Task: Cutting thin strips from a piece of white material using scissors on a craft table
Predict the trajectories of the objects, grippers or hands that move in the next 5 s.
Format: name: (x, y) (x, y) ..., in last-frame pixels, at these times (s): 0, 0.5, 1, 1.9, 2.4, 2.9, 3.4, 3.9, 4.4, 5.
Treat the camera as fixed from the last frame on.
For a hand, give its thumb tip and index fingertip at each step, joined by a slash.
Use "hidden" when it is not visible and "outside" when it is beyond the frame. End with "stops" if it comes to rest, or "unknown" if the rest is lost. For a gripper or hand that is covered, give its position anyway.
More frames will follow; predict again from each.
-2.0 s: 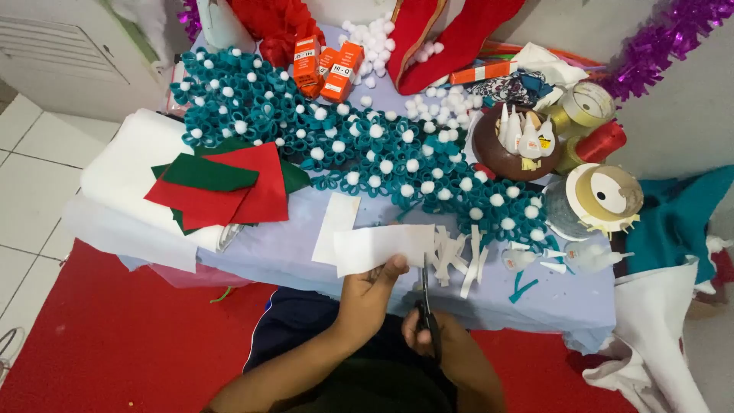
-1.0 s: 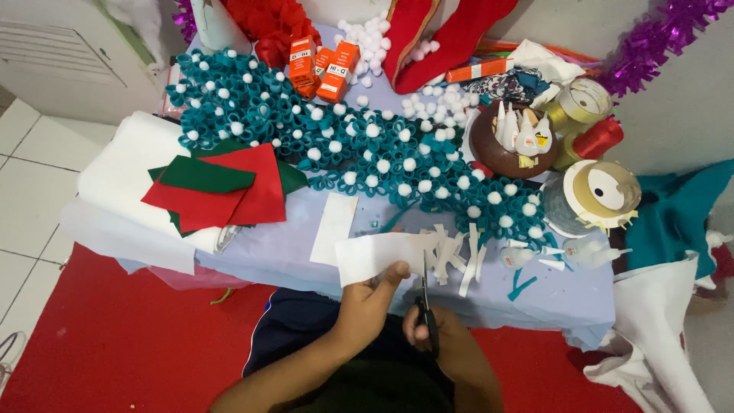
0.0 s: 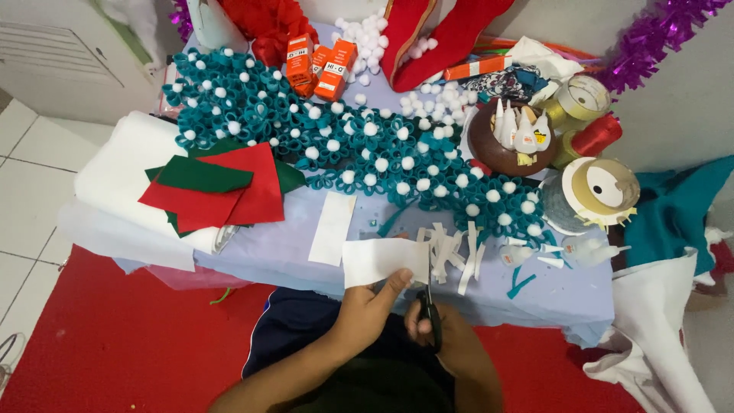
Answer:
black-handled scissors: (429, 296) (431, 292) (423, 287) (418, 303) (418, 300) (422, 299) (422, 296) (425, 293) (428, 283) (415, 306)
white felt piece: (388, 260) (389, 262) (382, 237) (382, 244) (382, 242) (389, 249) (387, 249) (389, 257) (394, 251) (391, 234)
left hand: (404, 272)/(402, 236) (407, 276)/(409, 255) (400, 251)/(403, 249) (405, 259)/(402, 237) (405, 256)/(403, 233) (411, 266)/(409, 242) (411, 266)/(408, 242) (413, 272)/(411, 250) (416, 269)/(412, 245) (403, 251)/(405, 259)
right hand: (418, 320)/(411, 335) (424, 315)/(413, 329) (429, 302)/(399, 320) (409, 325)/(397, 341) (402, 319)/(400, 339) (410, 316)/(403, 335) (408, 320)/(401, 333) (413, 313)/(408, 330) (422, 300)/(415, 320) (401, 324)/(392, 330)

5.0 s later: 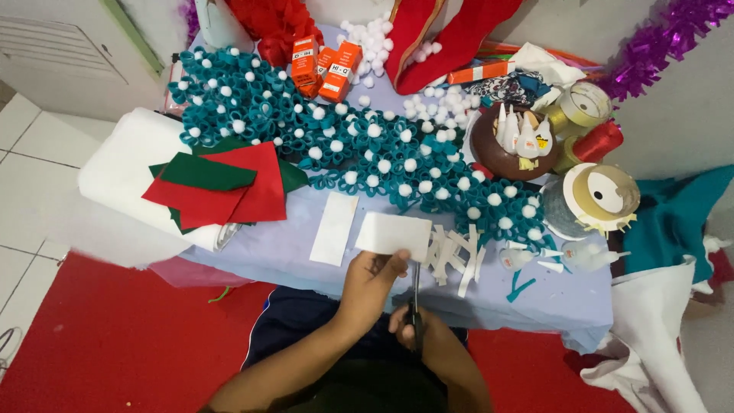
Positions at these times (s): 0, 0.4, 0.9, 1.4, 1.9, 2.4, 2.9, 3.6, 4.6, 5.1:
black-handled scissors: (415, 307) (408, 315) (427, 307) (426, 307) (426, 305) (428, 299) (432, 298) (431, 295) (415, 310) (421, 307)
white felt piece: (393, 235) (382, 241) (393, 252) (395, 251) (395, 248) (399, 253) (402, 259) (403, 265) (393, 239) (397, 248)
left hand: (405, 252)/(407, 260) (398, 258)/(400, 242) (412, 268)/(409, 246) (411, 266)/(412, 246) (411, 265)/(411, 242) (415, 269)/(415, 248) (419, 277)/(418, 254) (418, 281)/(418, 259) (398, 252)/(395, 233) (405, 263)/(403, 244)
right hand: (401, 325)/(392, 331) (395, 341)/(388, 342) (415, 325)/(403, 337) (418, 324)/(409, 342) (411, 325)/(408, 340) (417, 319)/(411, 333) (425, 327)/(414, 332) (427, 315)/(415, 329) (405, 328)/(388, 330) (413, 326)/(398, 334)

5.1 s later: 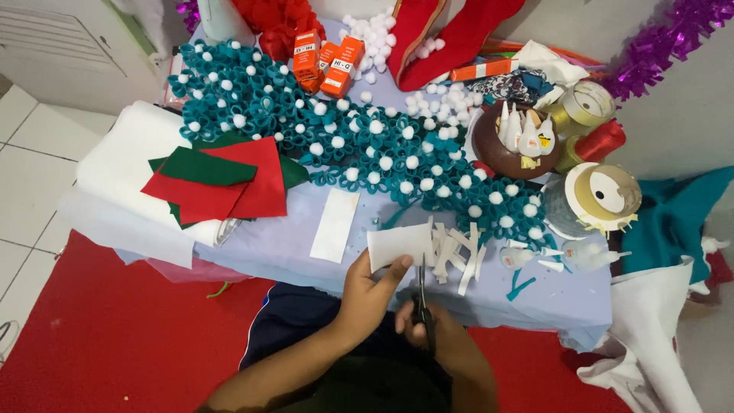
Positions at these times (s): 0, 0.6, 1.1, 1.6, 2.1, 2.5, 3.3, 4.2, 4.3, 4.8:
white felt piece: (399, 245) (399, 249) (400, 246) (406, 251) (406, 251) (405, 259) (403, 258) (404, 259) stops
left hand: (407, 261)/(405, 242) (406, 261)/(409, 241) (407, 257)/(411, 239) (413, 264)/(416, 245) (414, 264)/(415, 243) (416, 268)/(417, 247) (413, 260)/(418, 254) (413, 257)/(418, 253) (415, 261)/(422, 258) (418, 263)/(422, 262)
right hand: (414, 324)/(398, 332) (418, 330)/(404, 338) (412, 321)/(407, 339) (423, 322)/(408, 333) (411, 318)/(406, 332) (420, 312)/(409, 328) (416, 312)/(410, 333) (425, 317)/(408, 327) (426, 317)/(412, 329) (426, 312)/(415, 326)

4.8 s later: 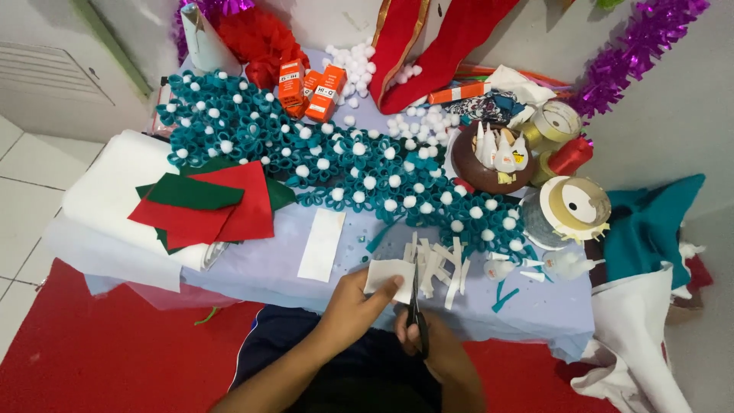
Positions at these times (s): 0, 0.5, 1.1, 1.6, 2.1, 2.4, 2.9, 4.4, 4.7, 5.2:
black-handled scissors: (414, 307) (414, 305) (403, 320) (403, 318) (400, 323) (401, 321) (405, 320) (409, 313) stops
white felt piece: (391, 278) (392, 275) (374, 252) (383, 260) (368, 249) (382, 262) (384, 265) (388, 259) (387, 258) (394, 266)
left hand: (400, 277)/(405, 276) (400, 275)/(404, 270) (382, 254)/(379, 246) (391, 263)/(374, 266) (376, 251)/(368, 249) (390, 266)/(378, 264) (393, 270)/(383, 266) (398, 262)/(389, 258) (397, 260)/(387, 261) (404, 270)/(397, 263)
right hand: (410, 325)/(401, 339) (408, 315)/(400, 336) (386, 330)/(378, 334) (394, 332)/(376, 346) (391, 343)/(373, 349) (395, 338)/(371, 344) (402, 336)/(379, 348) (403, 332)/(394, 350) (402, 331)/(392, 351) (408, 334)/(394, 350)

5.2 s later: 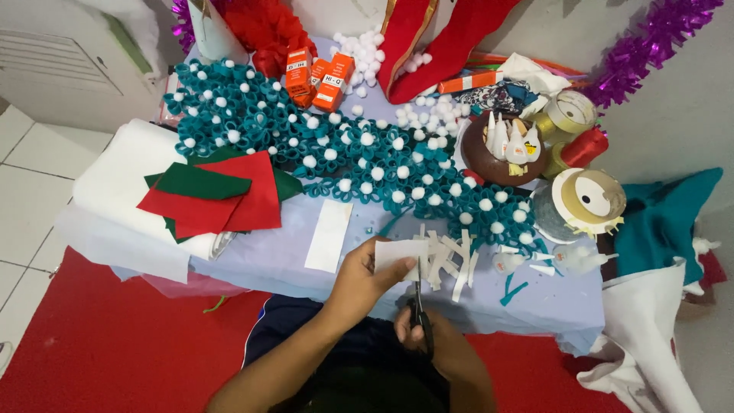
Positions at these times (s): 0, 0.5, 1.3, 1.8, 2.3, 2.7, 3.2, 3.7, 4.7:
black-handled scissors: (419, 305) (419, 305) (423, 304) (424, 302) (424, 300) (422, 300) (427, 300) (425, 285) (415, 311)
left hand: (412, 261)/(405, 254) (413, 264)/(403, 265) (418, 275)/(422, 259) (418, 265)/(419, 250) (419, 262)/(419, 250) (417, 263)/(416, 248) (421, 270)/(423, 258) (415, 256)/(417, 248) (407, 261)/(391, 239)
right hand: (415, 326)/(401, 341) (416, 327)/(402, 341) (420, 329)/(405, 340) (420, 325)/(405, 335) (418, 320)/(404, 336) (422, 322)/(402, 335) (429, 322)/(408, 333) (420, 296)/(409, 321) (413, 332)/(387, 341)

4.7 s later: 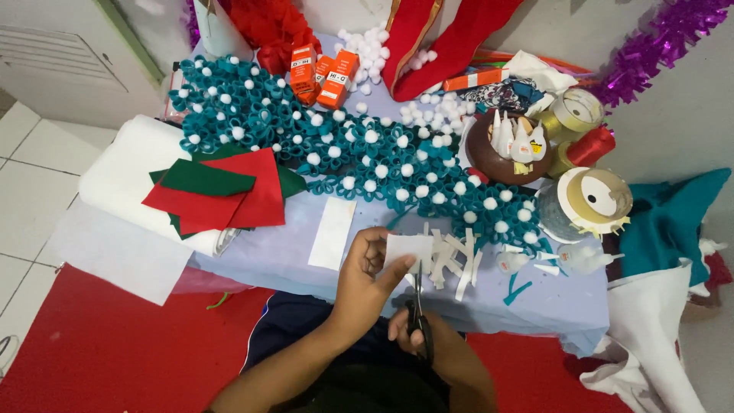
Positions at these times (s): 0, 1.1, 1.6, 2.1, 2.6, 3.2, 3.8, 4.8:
black-handled scissors: (417, 310) (417, 307) (418, 307) (418, 313) (421, 312) (425, 307) (423, 309) (429, 298)
white felt piece: (408, 251) (403, 246) (404, 246) (404, 251) (411, 258) (414, 258) (409, 266) (414, 263)
left hand: (410, 259)/(394, 237) (405, 255)/(390, 236) (406, 253)/(390, 237) (406, 259)/(391, 242) (412, 268)/(394, 245) (416, 266)/(399, 244) (417, 269)/(401, 247) (424, 270)/(412, 249)
right hand: (415, 330)/(389, 339) (416, 330)/(398, 347) (414, 329)/(401, 349) (415, 334)/(398, 349) (420, 335)/(402, 346) (419, 326)/(404, 344) (421, 327)/(401, 340) (426, 317)/(413, 334)

